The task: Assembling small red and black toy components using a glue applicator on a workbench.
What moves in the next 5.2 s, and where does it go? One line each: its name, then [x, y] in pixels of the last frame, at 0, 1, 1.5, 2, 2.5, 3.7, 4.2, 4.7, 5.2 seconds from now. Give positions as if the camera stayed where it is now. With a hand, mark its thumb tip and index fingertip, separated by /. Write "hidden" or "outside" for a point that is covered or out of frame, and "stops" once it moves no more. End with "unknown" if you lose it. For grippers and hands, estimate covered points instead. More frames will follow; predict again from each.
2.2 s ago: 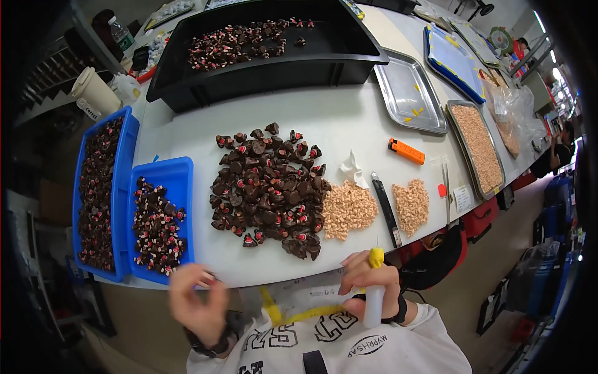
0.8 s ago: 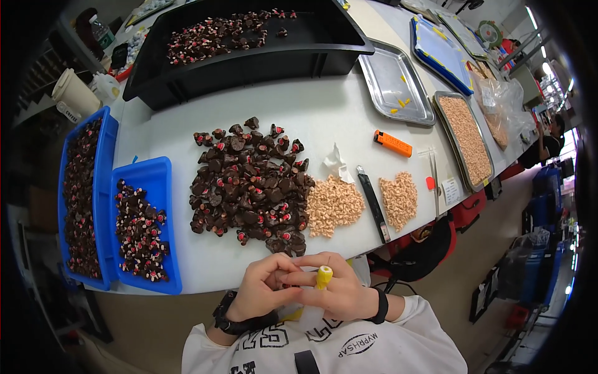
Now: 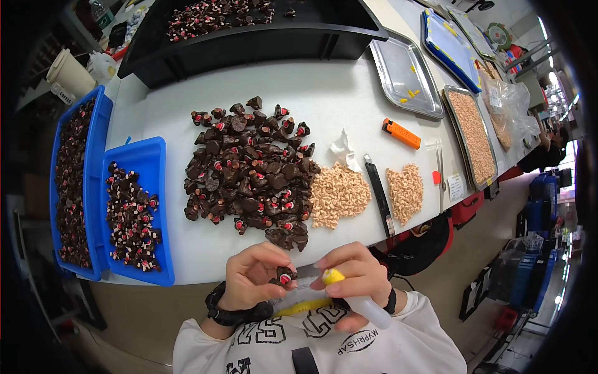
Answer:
right hand: [346, 336]/[326, 284] [356, 308]/[315, 286] [359, 309]/[314, 286] [360, 308]/[320, 287] [356, 308]/[319, 289] [356, 317]/[316, 285] [346, 325]/[314, 285] [351, 323]/[312, 286] [353, 322]/[311, 286]

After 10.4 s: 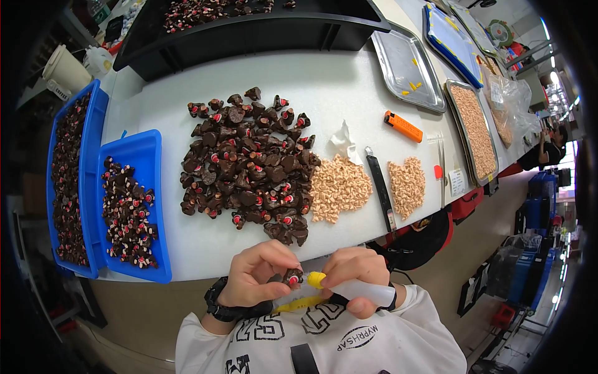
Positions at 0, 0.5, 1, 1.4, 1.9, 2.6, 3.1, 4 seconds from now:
glue bottle with yellow tip: [355, 290] [355, 290] [356, 290] [358, 292] [357, 292] [405, 275] [369, 84] [350, 74]
orange lighter: [404, 126] [404, 126] [404, 126] [404, 126] [404, 126] [404, 126] [397, 120] [389, 113]
right hand: [351, 305]/[328, 279] [351, 308]/[328, 279] [353, 311]/[329, 279] [355, 315]/[330, 283] [355, 317]/[330, 283] [374, 293]/[385, 248] [391, 103]/[370, 63] [396, 121]/[396, 110]

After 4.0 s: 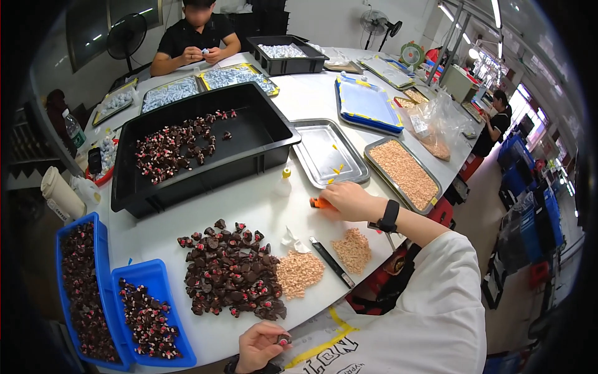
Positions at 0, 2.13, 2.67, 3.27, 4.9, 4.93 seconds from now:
orange lighter: [322, 203] [311, 188] [320, 231] stops
right hand: [329, 207]/[327, 198] [305, 202]/[318, 190] [282, 197]/[291, 181] [287, 196]/[278, 184] [283, 191]/[287, 184] [284, 192]/[288, 183]

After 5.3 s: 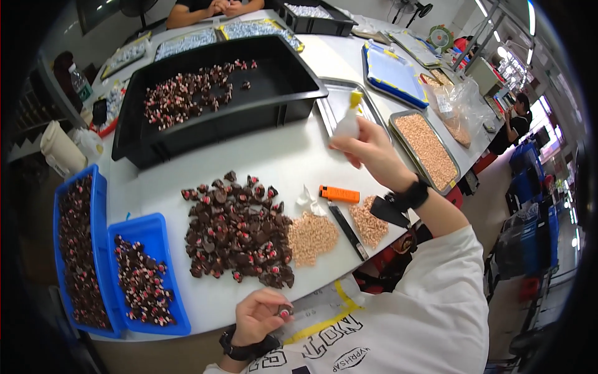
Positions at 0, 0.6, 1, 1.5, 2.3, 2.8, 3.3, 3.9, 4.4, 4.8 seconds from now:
glue bottle with yellow tip: [348, 123] [350, 295] [329, 311] [331, 305] [333, 302] [352, 308] [342, 311] stops
right hand: [337, 145]/[337, 140] [347, 307]/[347, 296] [330, 321]/[330, 308] [341, 313]/[337, 300] [319, 330]/[309, 304] [346, 327]/[325, 311] [336, 326]/[318, 313] [329, 321]/[314, 309] stops

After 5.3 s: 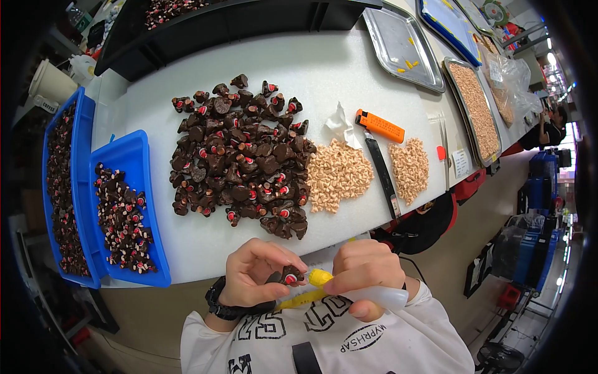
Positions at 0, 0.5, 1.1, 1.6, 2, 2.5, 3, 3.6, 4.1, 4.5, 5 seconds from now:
glue bottle with yellow tip: [364, 291] [365, 291] [365, 294] [437, 291] [524, 346] hidden [454, 303] [366, 251] [357, 245] [367, 294] [346, 287]
dark brown and red toy figure: [291, 276] [291, 276] [289, 274] [292, 271] [283, 271] [284, 272] [286, 273] [290, 273] [292, 273] [302, 276] [305, 276]
left hand: [286, 295]/[283, 260] [286, 293]/[284, 260] [281, 288]/[284, 258] [282, 284]/[285, 254] [272, 282]/[274, 253] [274, 284]/[274, 253] [277, 286]/[277, 250] [284, 285]/[285, 257] [284, 286]/[289, 260] [295, 290]/[302, 251] [301, 290]/[306, 245]
right hand: [352, 312]/[330, 285] [351, 311]/[331, 285] [354, 314]/[332, 288] [421, 331]/[445, 286] unknown

